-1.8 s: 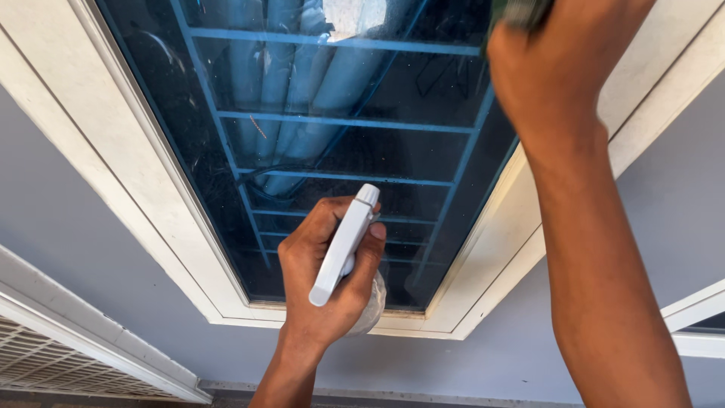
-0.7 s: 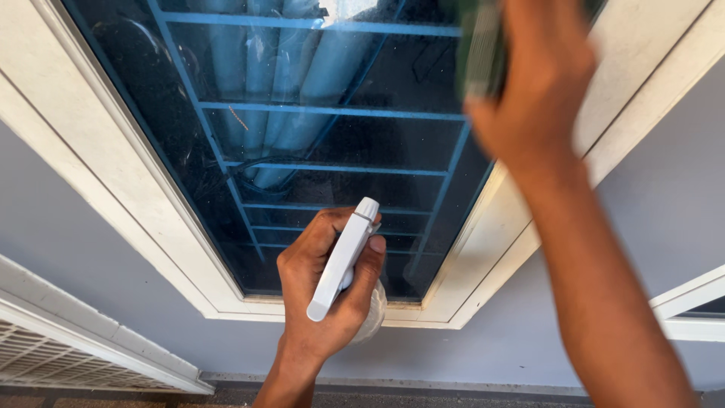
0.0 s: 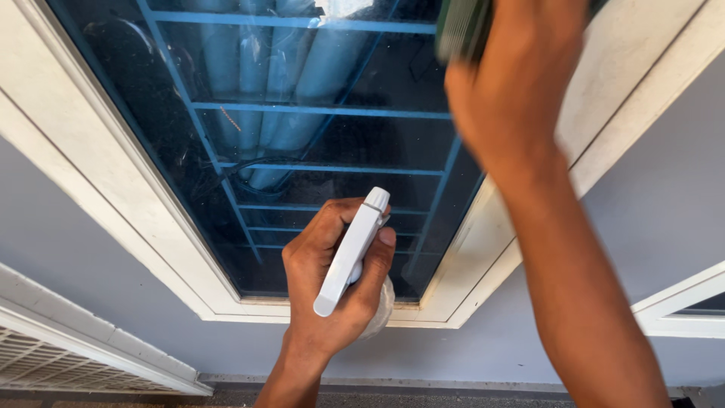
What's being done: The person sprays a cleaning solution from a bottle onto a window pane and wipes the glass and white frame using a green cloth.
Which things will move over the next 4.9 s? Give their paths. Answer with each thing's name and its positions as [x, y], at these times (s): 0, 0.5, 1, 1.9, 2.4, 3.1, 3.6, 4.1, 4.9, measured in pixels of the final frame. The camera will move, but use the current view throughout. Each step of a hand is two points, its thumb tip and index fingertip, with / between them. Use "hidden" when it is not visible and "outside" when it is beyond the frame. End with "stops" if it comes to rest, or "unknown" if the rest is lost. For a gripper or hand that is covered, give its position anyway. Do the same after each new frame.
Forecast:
clear spray bottle with white trigger head: [359, 272] [354, 273] [347, 279] [352, 281] [343, 276] [345, 276] [340, 275] [321, 278] [296, 281]
green checked cloth: [470, 28] [464, 74] [475, 12] [493, 25] [447, 142] [457, 68] [414, 169] [403, 55] outside
left hand: [390, 227]/[383, 216] [386, 226]/[380, 213] [377, 230]/[371, 217] [380, 235]/[374, 222] [370, 228]/[364, 218] [372, 228]/[366, 215] [368, 229]/[361, 218] [348, 231]/[342, 218] [319, 232]/[313, 221]
right hand: [470, 39]/outside [410, 90]/[479, 18] [453, 2]/outside [458, 20]/outside [411, 156]/[447, 105] [441, 97]/[435, 44] [393, 173]/[387, 135] [389, 76]/[374, 33] outside

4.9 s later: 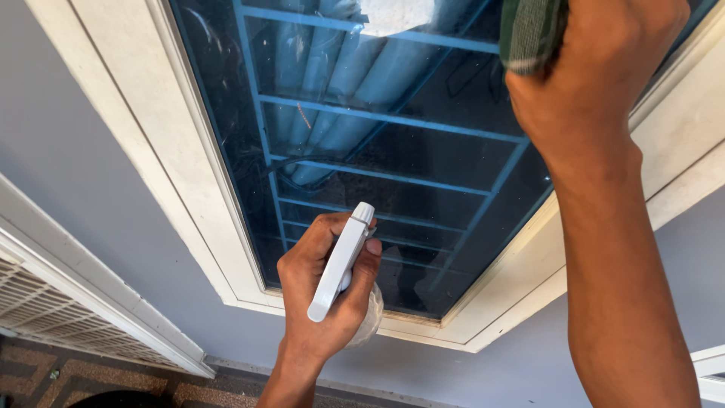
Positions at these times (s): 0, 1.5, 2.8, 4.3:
clear spray bottle with white trigger head: [349, 282] [340, 282] [339, 304] [339, 319]
green checked cloth: [532, 34] [487, 39] [538, 92] [463, 199]
left hand: [375, 240]/[371, 229] [364, 240]/[360, 231] [360, 267]/[358, 252] [360, 289]/[362, 280]
right hand: [510, 33]/outside [504, 28]/[511, 25] [548, 73]/[543, 51] [486, 186]/[473, 167]

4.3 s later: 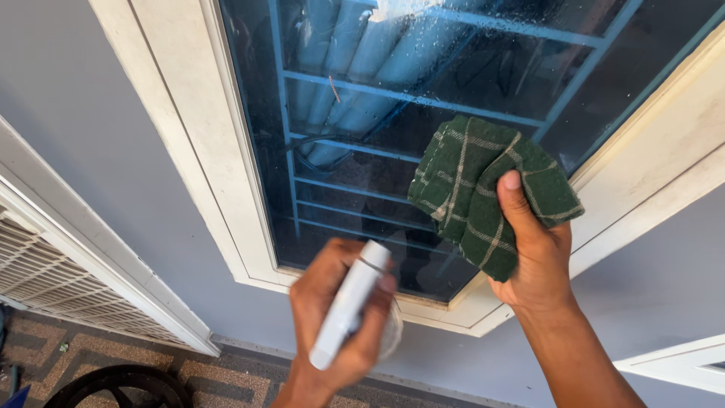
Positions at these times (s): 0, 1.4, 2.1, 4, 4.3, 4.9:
clear spray bottle with white trigger head: [358, 312] [318, 324] [324, 329] [341, 332] [346, 328] [352, 328]
green checked cloth: [487, 190] [421, 227] outside hidden [443, 113] [451, 138]
left hand: [379, 282]/[382, 273] [329, 287]/[325, 271] [346, 291]/[343, 276] [364, 295]/[361, 279] [370, 291]/[367, 277] [375, 291]/[372, 276]
right hand: [514, 178]/[500, 157] [412, 236]/[399, 212] [509, 13]/outside unknown

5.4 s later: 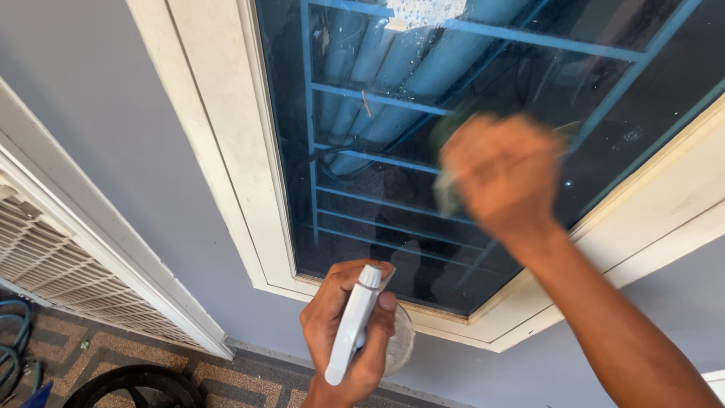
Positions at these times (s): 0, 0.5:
right hand: [470, 148]/[464, 134] [454, 180]/[450, 144]

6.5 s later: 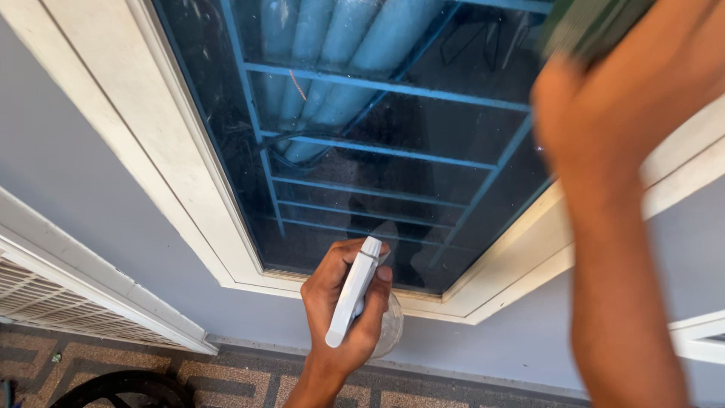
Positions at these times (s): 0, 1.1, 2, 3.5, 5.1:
green checked cloth: [589, 27] [582, 39] [490, 201] [556, 113] [526, 177]
right hand: [525, 27]/outside [554, 13]/outside [447, 218]/[496, 175] [513, 139]/[573, 78] [478, 195]/[537, 158]

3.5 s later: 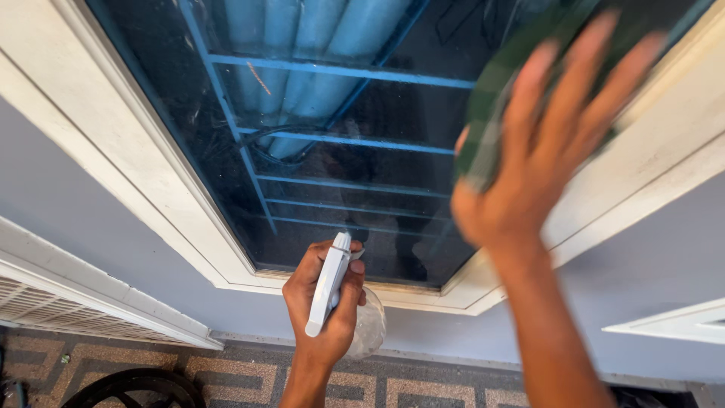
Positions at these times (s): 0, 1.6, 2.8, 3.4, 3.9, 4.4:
clear spray bottle with white trigger head: [340, 301] [353, 303] [364, 305] [354, 303] [357, 308] [359, 308]
green checked cloth: [527, 91] [500, 161] hidden [439, 251] [517, 130] [552, 54]
left hand: [358, 264]/[359, 250] [367, 271]/[369, 255] [384, 271]/[386, 257] [367, 272]/[370, 251] [373, 274]/[377, 259] [376, 276]/[378, 260]
right hand: [485, 121]/[542, 52] [453, 181]/[510, 140] unknown

